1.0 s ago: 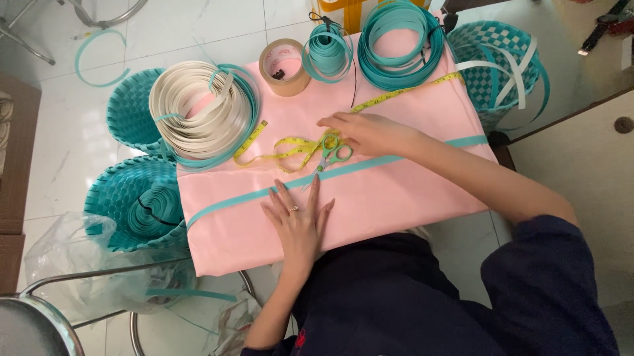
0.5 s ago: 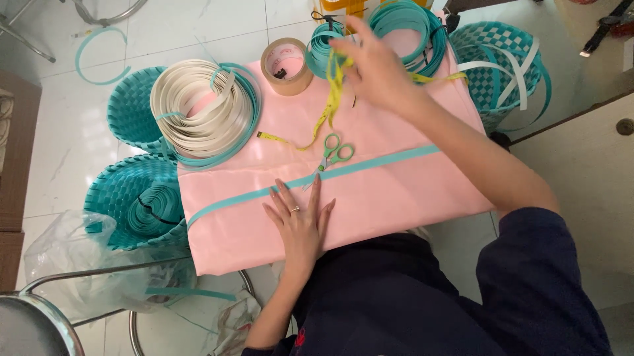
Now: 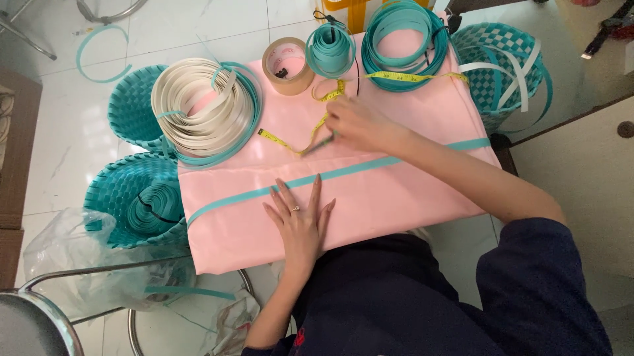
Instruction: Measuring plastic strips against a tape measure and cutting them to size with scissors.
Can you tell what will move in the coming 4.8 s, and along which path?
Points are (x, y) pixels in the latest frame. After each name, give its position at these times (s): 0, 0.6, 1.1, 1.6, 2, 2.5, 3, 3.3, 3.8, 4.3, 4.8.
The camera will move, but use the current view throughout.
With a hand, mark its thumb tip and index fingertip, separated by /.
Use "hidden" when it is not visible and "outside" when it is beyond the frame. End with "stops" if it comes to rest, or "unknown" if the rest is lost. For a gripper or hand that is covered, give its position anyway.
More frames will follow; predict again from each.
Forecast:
green-handled scissors: (323, 141) (320, 106) stops
teal plastic strip: hidden (398, 35) (411, 31) (320, 148) (317, 149) (332, 161) (338, 161) (339, 161) (341, 157) (345, 159) (347, 169)
left hand: (334, 204)/(321, 178) (331, 205)/(316, 178) (330, 206)/(315, 179) (330, 209)/(316, 187) (316, 199)/(307, 170) (239, 206)/(235, 204) (184, 200)/(185, 203) (179, 202)/(159, 191) (282, 204)/(268, 174) (282, 216)/(262, 189) (274, 218)/(251, 191)
right hand: (333, 139)/(334, 126) (390, 60)/(393, 58) (486, 8)/outside (317, 187)/(314, 181) (318, 186)/(315, 180) (316, 187)/(326, 179) (317, 176)/(332, 174) (319, 176)/(333, 174) (319, 176)/(324, 167) (322, 174)/(327, 164) (332, 176)/(350, 164)

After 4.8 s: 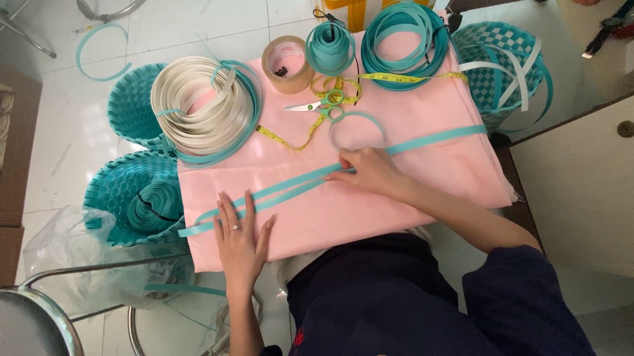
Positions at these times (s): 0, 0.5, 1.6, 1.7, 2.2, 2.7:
teal plastic strip: (347, 170) (345, 182) stops
left hand: (273, 219)/(250, 192) (271, 220)/(248, 190) (270, 214)/(251, 187) (269, 213)/(248, 187) (270, 213)/(229, 192) (265, 214)/(227, 191)
right hand: (331, 177)/(349, 165) (491, 144)/(520, 154) (327, 184)/(308, 165) (332, 183)/(313, 166) (344, 183)/(323, 173) (361, 179)/(332, 167)

